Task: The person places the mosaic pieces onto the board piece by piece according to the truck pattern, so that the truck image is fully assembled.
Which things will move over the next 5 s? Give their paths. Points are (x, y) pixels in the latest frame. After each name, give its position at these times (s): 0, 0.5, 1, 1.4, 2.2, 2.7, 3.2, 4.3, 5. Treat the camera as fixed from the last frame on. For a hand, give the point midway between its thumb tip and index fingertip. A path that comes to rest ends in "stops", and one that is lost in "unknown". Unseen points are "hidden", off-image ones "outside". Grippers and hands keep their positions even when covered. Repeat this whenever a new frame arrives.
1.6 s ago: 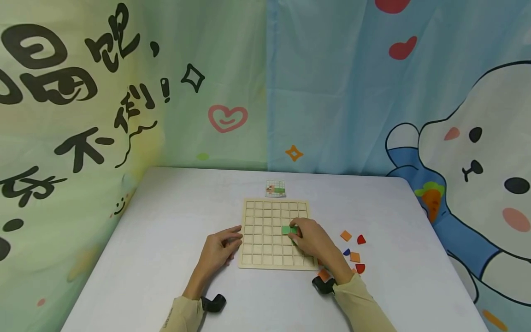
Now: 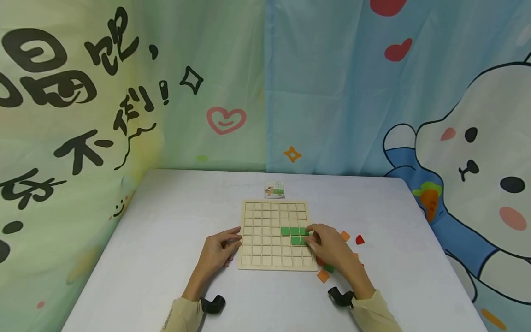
green square tile: hidden hidden (326, 248) (327, 249) (327, 249) (327, 249) (328, 247) (311, 244) (301, 242)
right hand: (310, 234) (327, 239) (333, 248) (334, 250) (334, 249) (334, 249) (334, 247) (319, 242) (306, 240)

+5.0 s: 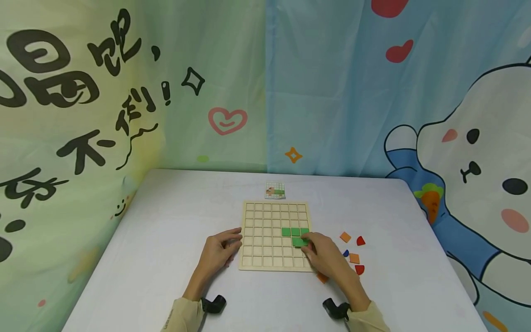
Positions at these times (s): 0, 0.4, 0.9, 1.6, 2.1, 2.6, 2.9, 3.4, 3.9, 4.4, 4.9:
green square tile: (301, 243) (295, 242) (291, 241) stops
right hand: (306, 241) (301, 241) (297, 240) (295, 239) (294, 239) (294, 239) (294, 239) (302, 238) (327, 244) (335, 260) (335, 267)

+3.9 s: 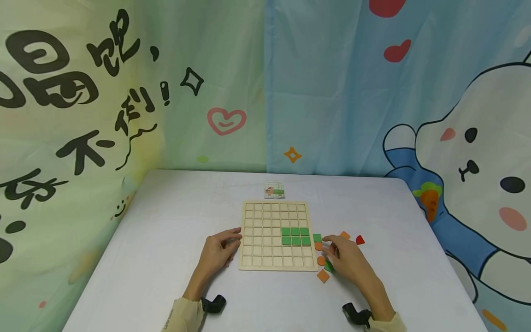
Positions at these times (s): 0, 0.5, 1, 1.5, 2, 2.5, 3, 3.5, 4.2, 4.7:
green square tile: (329, 267) (329, 267) (329, 266) (330, 266) (330, 266) (331, 265) (328, 261) (320, 257) (309, 252) (301, 247)
right hand: (326, 243) (335, 259) (335, 266) (336, 267) (335, 266) (337, 265) (335, 261) (326, 257) (315, 251) (308, 246)

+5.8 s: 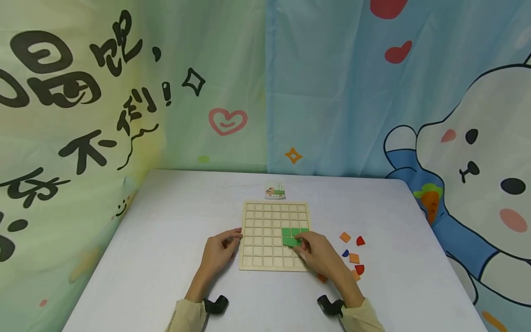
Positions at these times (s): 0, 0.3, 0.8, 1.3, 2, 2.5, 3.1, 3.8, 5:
green square tile: (292, 242) (290, 239) (286, 237) (283, 234) (277, 231) stops
right hand: (299, 241) (297, 239) (293, 236) (289, 232) (284, 231) (284, 230) (284, 230) (290, 229) (326, 234)

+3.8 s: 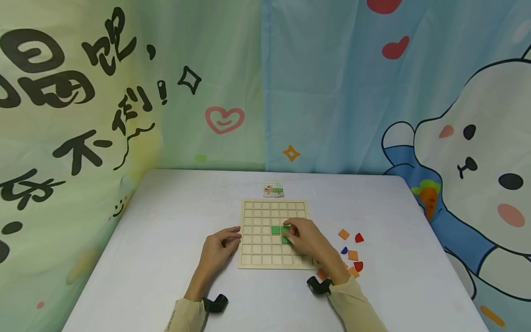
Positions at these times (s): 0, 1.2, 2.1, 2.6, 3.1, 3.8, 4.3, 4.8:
green square tile: hidden (317, 236) (317, 236) (317, 236) (317, 236) (316, 232) (310, 233) (300, 235)
right hand: (289, 228) (325, 232) (323, 235) (323, 236) (324, 235) (323, 232) (317, 232) (306, 234)

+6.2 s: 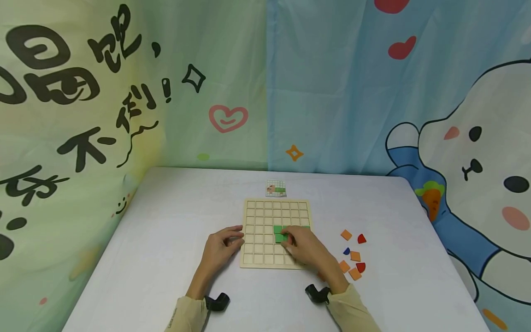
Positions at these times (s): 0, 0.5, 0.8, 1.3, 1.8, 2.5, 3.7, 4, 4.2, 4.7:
right hand: (287, 237) (286, 238) (286, 238) (285, 238) (293, 236) (330, 236) (353, 237) stops

